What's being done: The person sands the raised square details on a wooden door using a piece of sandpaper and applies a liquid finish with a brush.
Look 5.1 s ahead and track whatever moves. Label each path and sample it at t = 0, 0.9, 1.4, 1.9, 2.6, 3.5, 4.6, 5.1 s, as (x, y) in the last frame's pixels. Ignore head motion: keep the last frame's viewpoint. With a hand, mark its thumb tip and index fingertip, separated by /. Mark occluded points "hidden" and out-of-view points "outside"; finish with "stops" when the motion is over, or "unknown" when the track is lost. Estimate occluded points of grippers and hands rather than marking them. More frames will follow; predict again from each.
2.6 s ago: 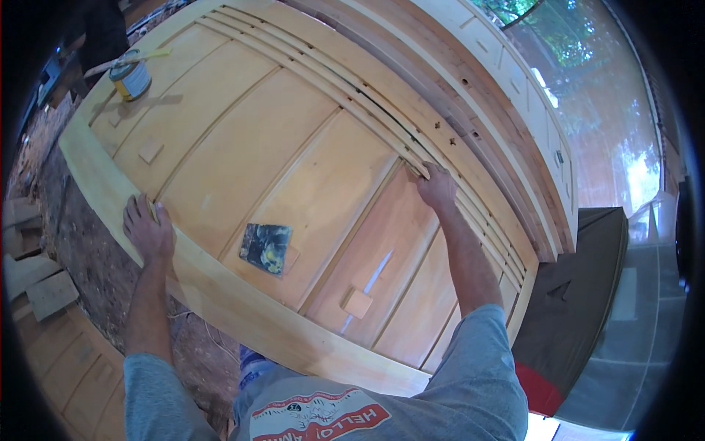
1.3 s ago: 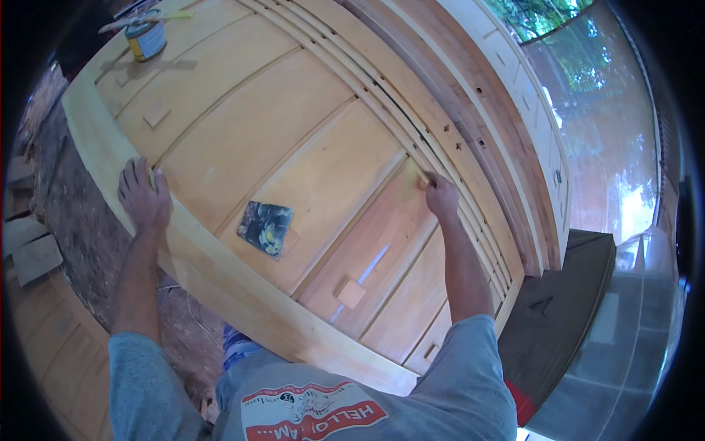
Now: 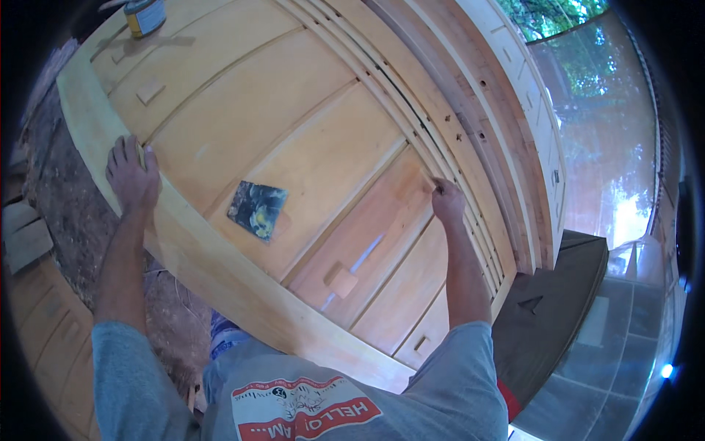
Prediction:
black putty scraper: (433, 183) (403, 206) (437, 183) (431, 178) (447, 194) (412, 212) (448, 183) (421, 212)
right hand: (436, 189)/(434, 178) (404, 212)/(406, 201) (440, 188)/(436, 177) (433, 184)/(429, 174) (449, 198)/(447, 189) (415, 221)/(416, 210) (441, 183)/(444, 177) (424, 216)/(421, 207)

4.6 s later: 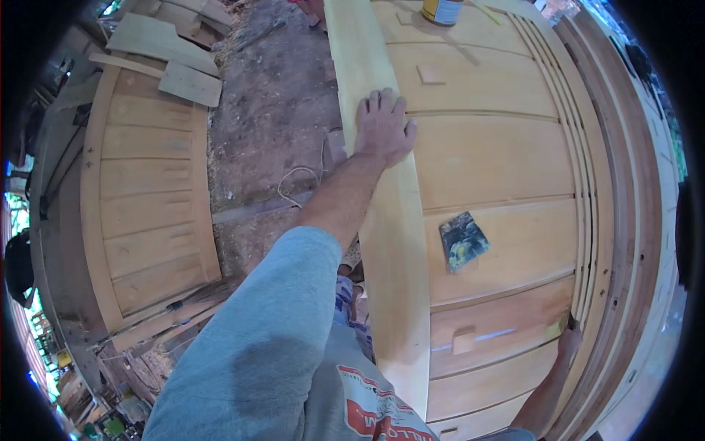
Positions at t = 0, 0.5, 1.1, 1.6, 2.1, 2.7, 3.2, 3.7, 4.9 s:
black putty scraper: (571, 323) (542, 331) (503, 358) (566, 313) (494, 331) (564, 321) (490, 355) (562, 305) (484, 335)
left hand: (410, 121)/(398, 97) (399, 109)/(392, 87) stops
right hand: (567, 319)/(571, 315) (542, 336)/(545, 328) (501, 359)/(504, 350) (565, 319)/(568, 309) (492, 341)/(500, 333) (562, 327)/(564, 317) (492, 359)/(495, 350) (559, 310)/(561, 303) (487, 348)/(489, 338)

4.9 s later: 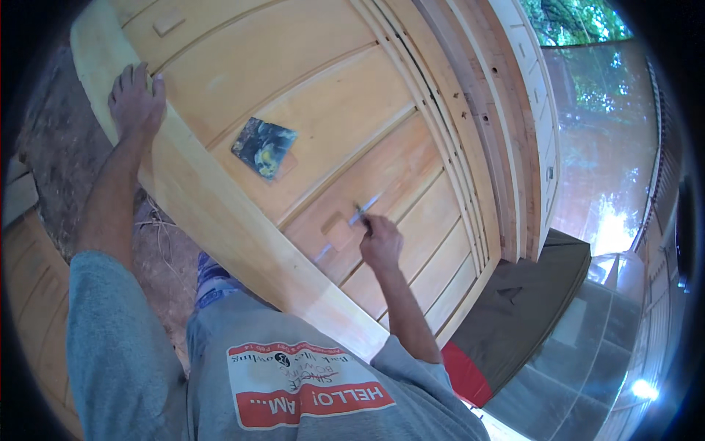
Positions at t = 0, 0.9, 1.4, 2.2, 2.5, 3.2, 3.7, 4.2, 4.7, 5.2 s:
black putty scraper: (362, 216) (355, 188) (426, 147) (422, 133) (378, 156) (423, 134) (349, 208) (399, 139) (428, 143) (356, 174)
right hand: (374, 225)/(369, 216) (363, 200)/(362, 186) (428, 155)/(423, 145) (426, 139)/(420, 130) (382, 167)/(380, 157) (426, 141)/(420, 129) (363, 208)/(353, 195) (402, 148)/(400, 137) (425, 150)/(422, 138) (368, 183)/(360, 173)

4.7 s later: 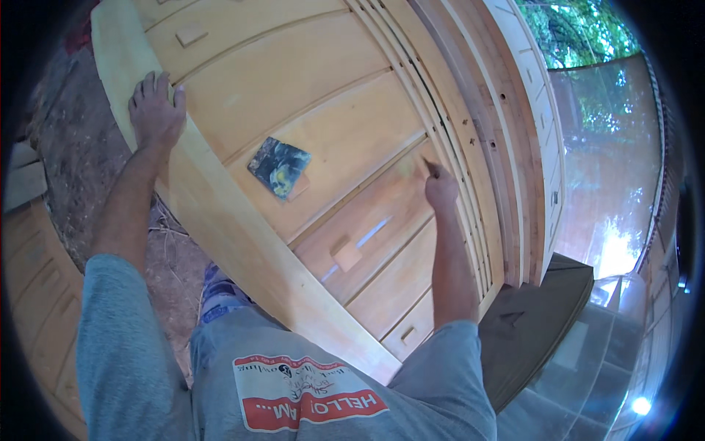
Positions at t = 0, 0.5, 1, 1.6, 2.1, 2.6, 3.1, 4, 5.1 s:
black putty scraper: (431, 168) (362, 198) (389, 250) (395, 289) (431, 305) (422, 337) (401, 324) (386, 312) (420, 298)
putty-smeared metal scraper: (279, 166) (279, 166) (279, 166) (288, 167) (360, 263) (375, 281) (366, 278) (364, 274) (355, 315)
left hand: (175, 87)/(162, 72) (175, 88)/(161, 74) (235, 142)/(242, 109) (272, 164)/(276, 150) (351, 241)/(370, 244) (372, 267)/(388, 270) (370, 276)/(389, 270) (366, 267)/(386, 260) (366, 295)/(375, 300)
right hand: (428, 175)/(425, 163) (373, 206)/(366, 196) (391, 255)/(390, 236) (396, 297)/(404, 278) (423, 319)/(441, 295) (407, 346)/(434, 330) (383, 324)/(409, 320) (375, 312)/(395, 301) (448, 293)/(433, 279)

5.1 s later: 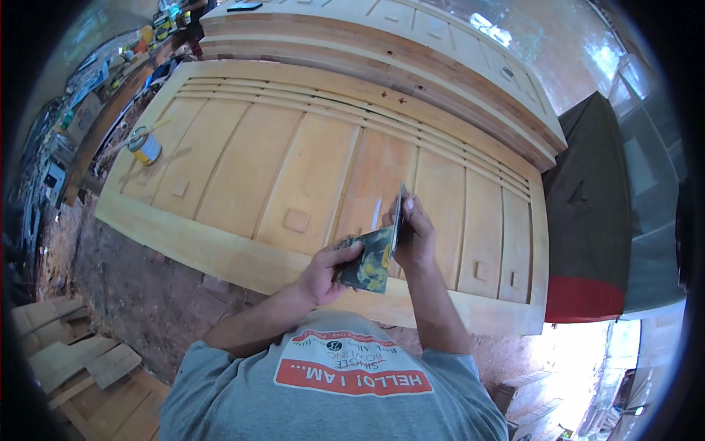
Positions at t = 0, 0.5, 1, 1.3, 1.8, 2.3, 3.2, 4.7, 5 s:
black putty scraper: (399, 218) (383, 240) (385, 277) (395, 270) (392, 253) (394, 240) (395, 239) (291, 194) (293, 204)
putty-smeared metal scraper: (366, 260) (358, 255) (356, 239) (343, 221) (355, 237) (360, 254) (215, 295) (213, 242) (213, 242)
left hand: (354, 239)/(370, 242) (344, 239)/(365, 238) (342, 223)/(359, 223) (325, 212)/(337, 206) (350, 247)/(353, 227) (357, 261)/(359, 244) (207, 297)/(208, 293) (146, 148)/(140, 121) (151, 154)/(151, 130)
right hand: (411, 199)/(399, 201) (393, 226)/(382, 219) (392, 258)/(382, 251) (405, 254)/(404, 251) (408, 250)/(413, 251) (405, 236)/(409, 233) (407, 230)/(405, 226) (301, 185)/(304, 185) (304, 196)/(308, 196)

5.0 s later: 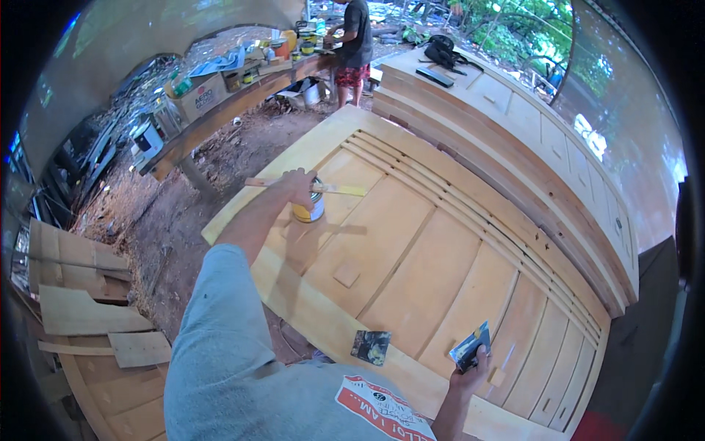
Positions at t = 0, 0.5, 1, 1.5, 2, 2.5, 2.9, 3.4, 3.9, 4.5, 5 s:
black putty scraper: (470, 347) (472, 347) (461, 347) (450, 343) (445, 298) (432, 273) (433, 280) (436, 268) (416, 269) (402, 264) (428, 266)
putty-smeared metal scraper: (370, 346) (370, 346) (370, 346) (370, 346) (370, 346) (370, 346) (375, 347) (358, 275) (383, 260) (375, 266) (352, 297)
yellow can of wood filler: (308, 205) (373, 255) (385, 266) (386, 258) stops
round metal can lid: (312, 189) (378, 242) (396, 257) (379, 235) (327, 232) (320, 242) stops
wooden stirring stick: (307, 186) (374, 234) (389, 254) (382, 239) (322, 233) (316, 246) stops
left hand: (310, 211)/(313, 179) (371, 262)/(382, 226) (388, 276)/(394, 240) (389, 251)/(379, 222) (336, 240)/(321, 222) (357, 281)/(350, 261) (370, 357)/(375, 333) (354, 276)/(358, 277) (375, 257)/(382, 261) (369, 260)/(371, 264) (348, 296)/(352, 296)
right hand: (485, 347)/(484, 343) (486, 346)/(485, 342) (474, 345)/(474, 341) (464, 340)/(464, 337) (458, 297)/(462, 292) (442, 269)/(450, 263) (442, 279)/(449, 273) (441, 279)/(449, 273) (418, 278)/(418, 265) (416, 281)/(406, 267) (437, 272)/(440, 263)

